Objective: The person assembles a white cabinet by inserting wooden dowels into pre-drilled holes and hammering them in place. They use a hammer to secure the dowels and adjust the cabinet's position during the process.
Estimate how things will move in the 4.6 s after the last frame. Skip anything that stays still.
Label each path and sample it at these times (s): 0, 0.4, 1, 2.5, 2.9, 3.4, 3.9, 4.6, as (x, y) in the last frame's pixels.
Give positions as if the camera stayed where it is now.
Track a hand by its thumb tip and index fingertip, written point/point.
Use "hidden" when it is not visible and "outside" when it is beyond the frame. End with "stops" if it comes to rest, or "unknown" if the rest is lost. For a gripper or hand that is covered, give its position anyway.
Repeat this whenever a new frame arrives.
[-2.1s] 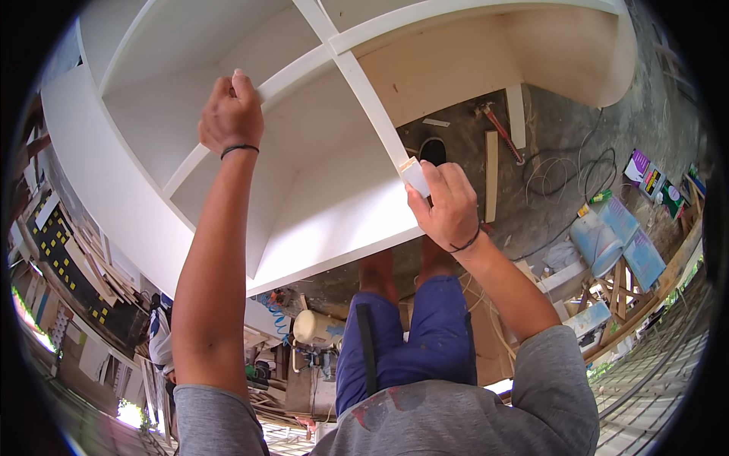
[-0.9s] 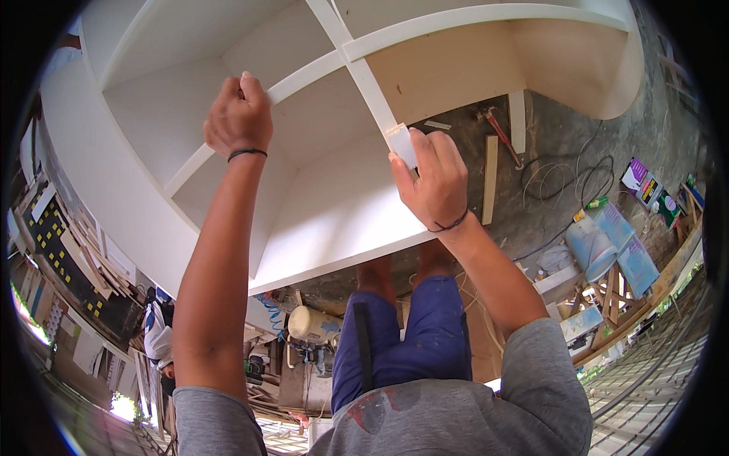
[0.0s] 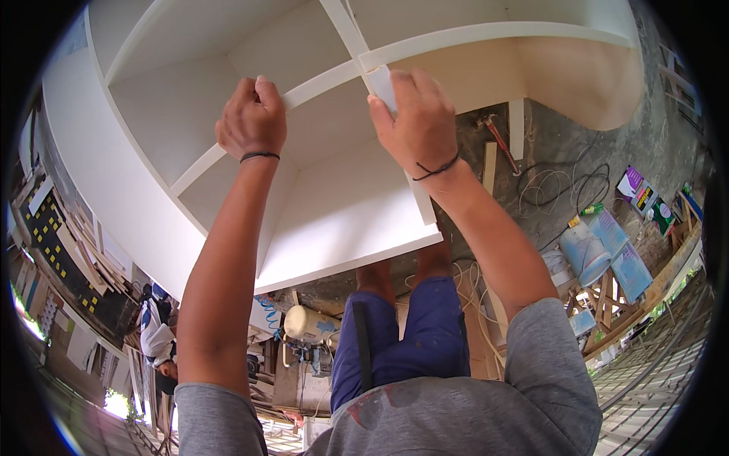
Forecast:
small white-faced wooden block: (382, 88) (381, 87) (444, 177) (372, 153) (370, 139) outside (349, 7) outside
left hand: (262, 80)/(261, 92) (259, 78)/(257, 94) (361, 94)/(364, 66) (335, 31)/(331, 11) (285, 30)/(288, 51) (313, 43)/(306, 55) (318, 50)/(310, 62) (320, 52)/(314, 61)
right hand: (377, 100)/(391, 85) (378, 105)/(395, 90) (436, 187)/(452, 172) (374, 164)/(377, 139) (380, 152)/(379, 124) (367, 1)/outside (340, 18)/(357, 1) outside

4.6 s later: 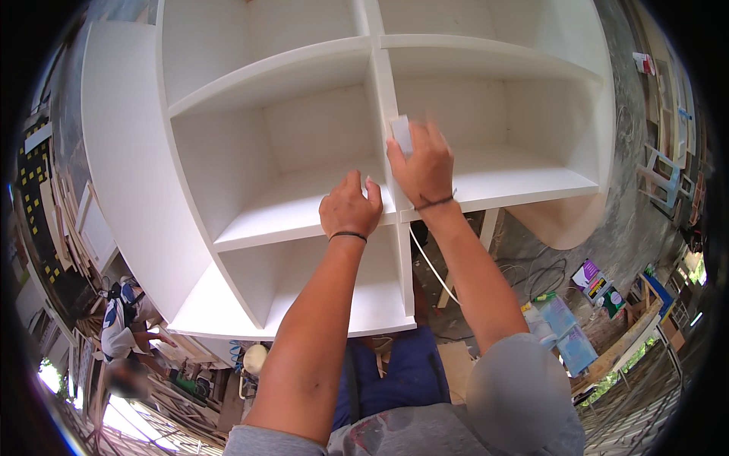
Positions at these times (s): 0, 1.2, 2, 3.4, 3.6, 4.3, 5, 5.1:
small white-faced wooden block: (401, 133) (402, 155) (398, 137) (388, 58) (385, 56) (427, 134) (460, 166) (452, 178)
left hand: (367, 182)/(359, 185) (370, 184)/(361, 182) (370, 185)/(363, 182) (369, 187)/(363, 181) (366, 186)/(359, 179) (359, 181)/(346, 171) (446, 193)/(427, 170) (467, 191)/(441, 162)
right hand: (393, 142)/(407, 136) (396, 164)/(410, 158) (391, 146)/(407, 142) (376, 67)/(395, 66) (376, 64)/(395, 64) (424, 147)/(431, 134) (455, 176)/(470, 162) (456, 185)/(464, 171)

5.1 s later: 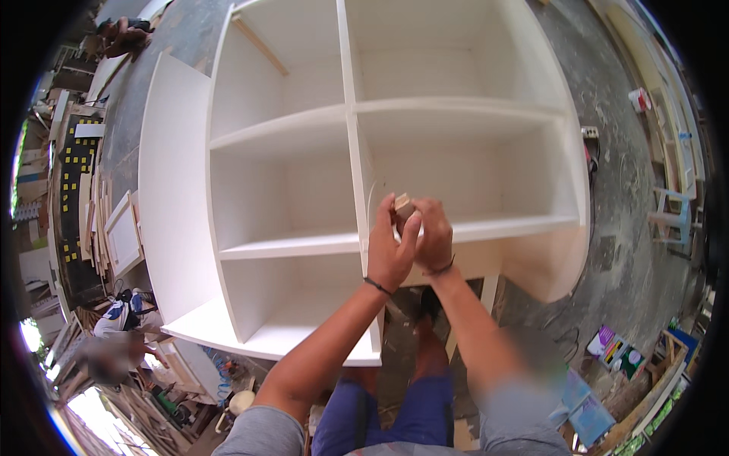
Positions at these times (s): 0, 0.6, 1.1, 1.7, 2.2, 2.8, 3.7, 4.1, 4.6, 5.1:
small white-faced wooden block: (403, 209) (359, 186) (323, 137) (327, 73) (334, 50) (340, 49) (340, 55) (340, 54) (341, 54) (345, 62)
left hand: (413, 217)/(396, 197) (370, 185)/(353, 179) (324, 133)/(318, 120) (338, 66)/(332, 83) (345, 50)/(326, 50) (348, 54)/(338, 42) (352, 55)/(337, 47) (337, 29)/(323, 24) (351, 57)/(337, 48) (354, 63)/(343, 55)
right hand: (408, 215)/(413, 202) (539, 137)/(550, 122) (551, 151)/(556, 138) (554, 156)/(560, 144) (552, 155)/(561, 143) stops

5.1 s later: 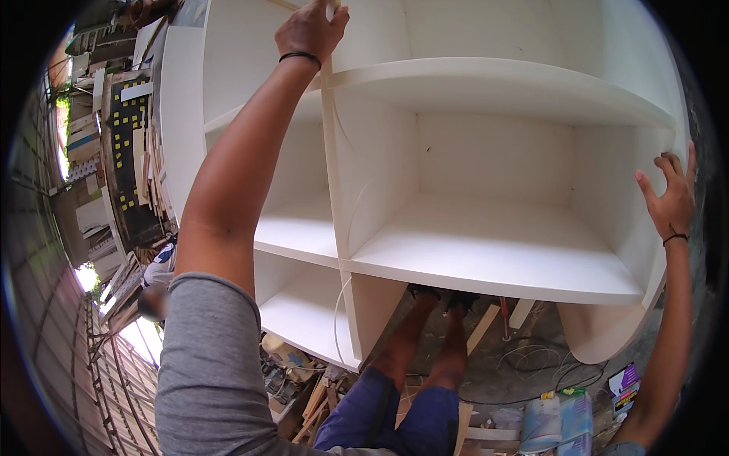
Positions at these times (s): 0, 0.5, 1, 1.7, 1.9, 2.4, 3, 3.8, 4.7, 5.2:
small white-faced wooden block: (331, 9) (329, 22) (327, 29) (326, 35) (328, 44) (327, 52) (305, 55) (427, 347) hidden hidden
left hand: (343, 9)/(328, 1) (342, 22)/(328, 13) (343, 29)/(323, 20) (343, 33)/(322, 25) (343, 41)/(323, 34) (342, 47)/(324, 43) (296, 38)/(303, 50) (424, 344)/(428, 330) (355, 202)/(338, 176) (355, 201)/(347, 178)
right hand: (647, 173)/(663, 164) (647, 172)/(664, 164) (646, 171)/(663, 164) (645, 171)/(662, 163) (645, 171)/(662, 163) (644, 173)/(661, 164) (642, 174)/(659, 165) (650, 192)/(655, 187) (450, 289)/(451, 287) (457, 281)/(459, 278)

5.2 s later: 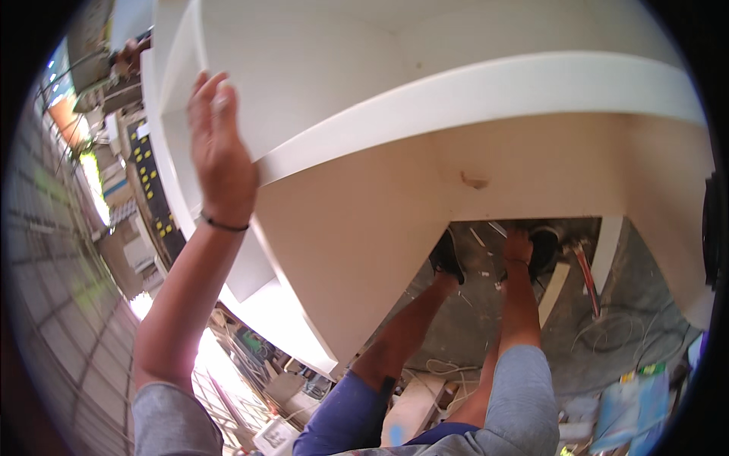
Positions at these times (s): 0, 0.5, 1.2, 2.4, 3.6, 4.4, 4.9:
flat metal blade: (498, 229) (484, 241) (416, 293) (276, 238) (288, 227) (283, 232) (281, 226)
thin white edge banding strip: (201, 276) (201, 276) (201, 276) (201, 276) (223, 255) (225, 240) (239, 156)
left hand: (222, 88)/(229, 75) (199, 94)/(221, 75) (229, 193)/(228, 187) (229, 6)/(237, 20) (231, 4)/(242, 20) stops
right hand: (508, 239)/(510, 234) (505, 248)/(509, 245) (405, 334)/(409, 307) (269, 241)/(255, 250) (291, 223)/(280, 229) (287, 221)/(274, 231) (288, 214)/(280, 214)

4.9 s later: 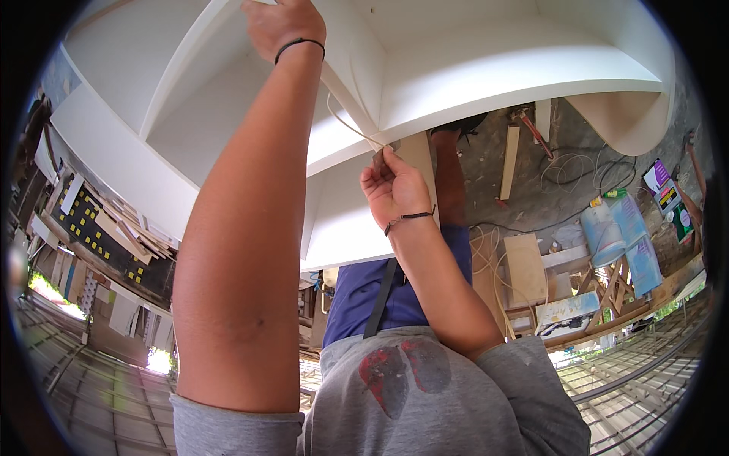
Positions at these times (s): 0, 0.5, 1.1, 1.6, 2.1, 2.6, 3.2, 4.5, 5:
flat metal blade: (382, 158) (396, 159) (443, 141) (454, 145) (396, 156) (384, 122) (383, 121) (399, 137) (395, 130)
thin white edge banding strip: (342, 119) (368, 171) (448, 150) (410, 176) (463, 159) stops
right hand: (388, 148)/(385, 150) (414, 154)/(405, 155) (441, 155)/(435, 153) (444, 159)/(443, 156) (382, 186)/(387, 172) (393, 144)/(389, 120) (394, 143)/(389, 125) (397, 143)/(403, 144) (387, 137)/(396, 137)

